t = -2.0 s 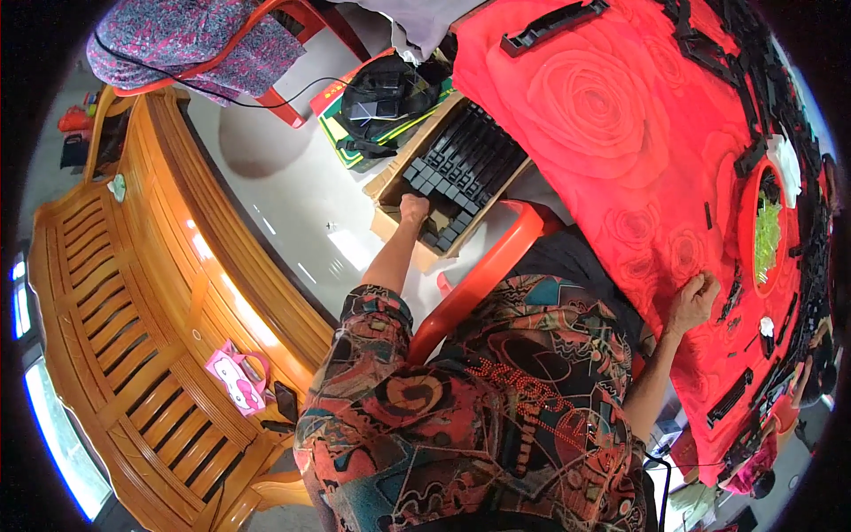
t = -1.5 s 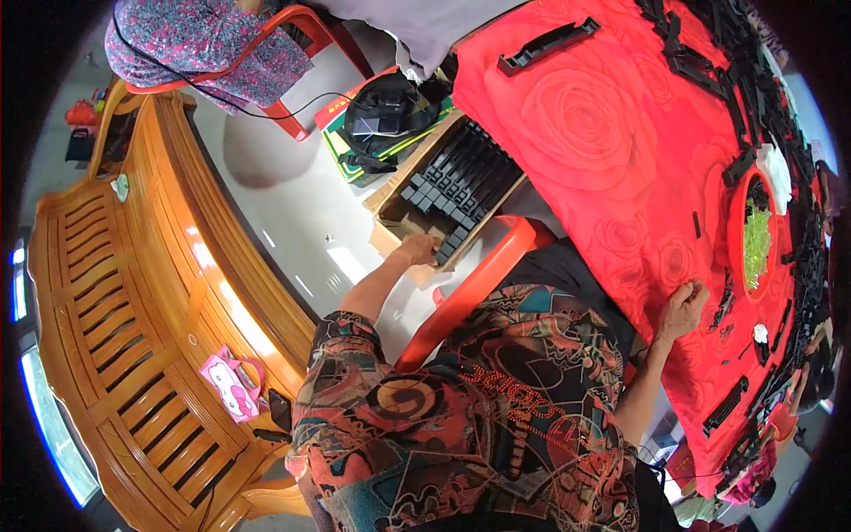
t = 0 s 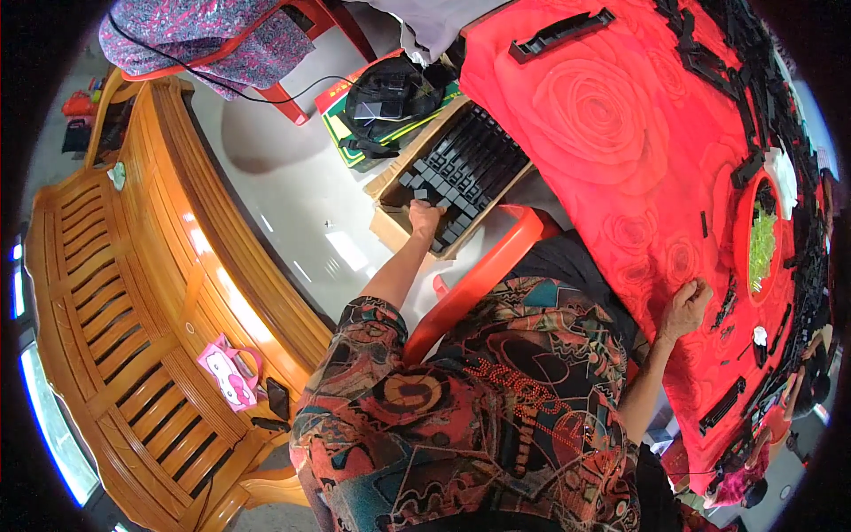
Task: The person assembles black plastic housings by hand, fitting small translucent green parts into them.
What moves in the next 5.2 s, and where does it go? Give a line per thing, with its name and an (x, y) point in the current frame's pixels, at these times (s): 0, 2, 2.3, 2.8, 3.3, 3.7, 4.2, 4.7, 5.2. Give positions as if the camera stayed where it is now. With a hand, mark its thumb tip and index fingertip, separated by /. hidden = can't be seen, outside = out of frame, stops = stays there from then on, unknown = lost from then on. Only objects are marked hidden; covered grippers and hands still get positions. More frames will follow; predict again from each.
left hand: (446, 209)/(430, 205) (438, 194)/(424, 190) (451, 244)/(440, 224) (442, 248)/(440, 237) (434, 242)/(431, 234) (436, 214)/(436, 218) (447, 203)/(447, 206) (445, 201)/(445, 209) (469, 218)/(451, 215)

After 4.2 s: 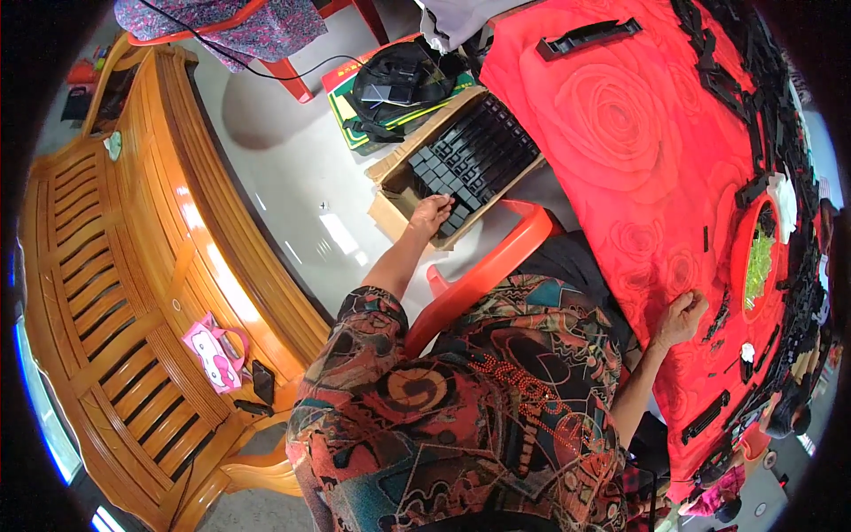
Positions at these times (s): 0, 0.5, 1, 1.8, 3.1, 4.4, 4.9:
left hand: (447, 194)/(447, 197) (446, 192)/(444, 200) (469, 211)/(451, 207) (460, 219)/(455, 210) (444, 207)/(449, 195) (445, 205)/(441, 196) (447, 199)/(433, 186)

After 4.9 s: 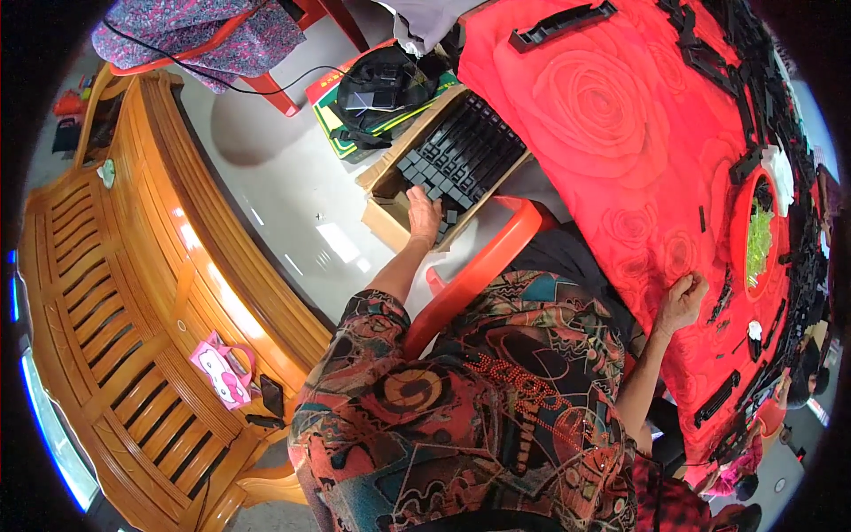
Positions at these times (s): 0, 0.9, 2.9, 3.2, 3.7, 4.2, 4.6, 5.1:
left hand: (439, 200)/(423, 188) (444, 204)/(423, 197) (454, 214)/(437, 195) (447, 215)/(433, 195) (446, 216)/(432, 193) (444, 211)/(428, 204) (454, 206)/(441, 213) (438, 217)/(437, 214)

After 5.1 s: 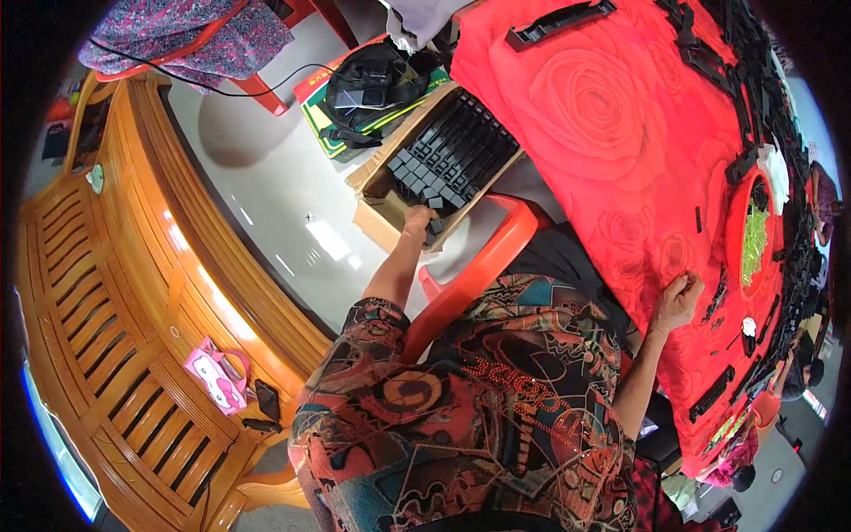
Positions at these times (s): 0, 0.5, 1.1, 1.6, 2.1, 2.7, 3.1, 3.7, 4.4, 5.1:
left hand: (435, 213)/(434, 210) (433, 183)/(436, 191) (433, 184)/(434, 196) (436, 183)/(432, 195) (434, 187)/(434, 202) (428, 191)/(433, 197) (436, 182)/(432, 200) (431, 186)/(429, 190) (439, 195)/(427, 202) (449, 202)/(422, 196)

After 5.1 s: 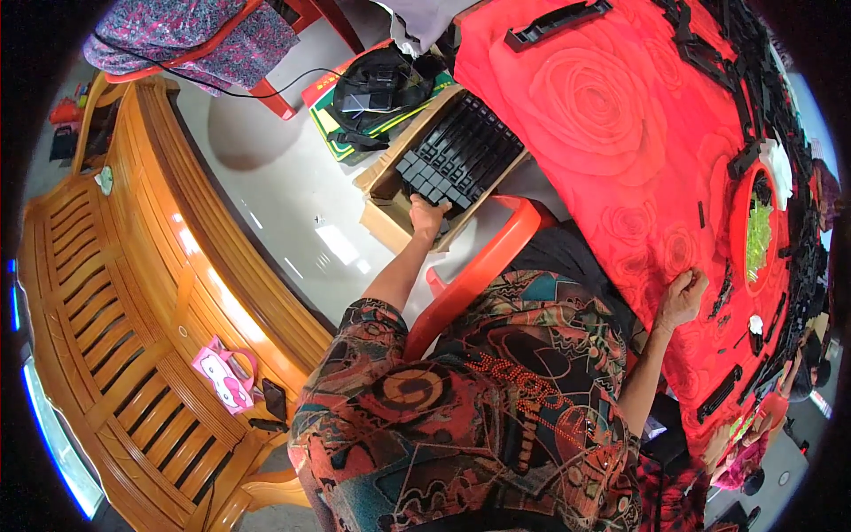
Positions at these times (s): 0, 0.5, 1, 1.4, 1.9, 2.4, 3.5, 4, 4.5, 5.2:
bunch of black plastic housings: (444, 217) (443, 216) (446, 212) (446, 211) (445, 207) (441, 209) (438, 221) (440, 221) (438, 222) (426, 215)
left hand: (449, 206)/(422, 201) (443, 198)/(435, 205) (441, 199)/(431, 205) (445, 201)/(428, 205) (446, 208)/(435, 206) (445, 208)/(431, 205) (449, 207)/(436, 215) (449, 202)/(440, 212) (446, 200)/(437, 208) (401, 194)/(389, 187)

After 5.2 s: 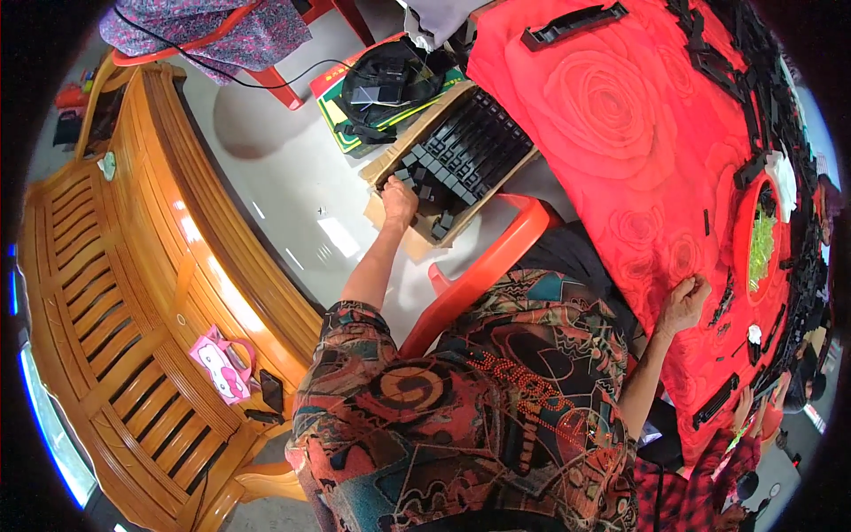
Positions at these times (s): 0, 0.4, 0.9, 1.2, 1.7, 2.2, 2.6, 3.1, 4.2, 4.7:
left hand: (407, 187)/(395, 180) (434, 188)/(418, 184) (423, 177)/(409, 174) (438, 180)/(435, 181) (429, 184)/(426, 196) (409, 179)/(407, 194) (389, 184)/(386, 184) (412, 193)/(399, 181) (421, 194)/(416, 189) (525, 60)/(505, 61)

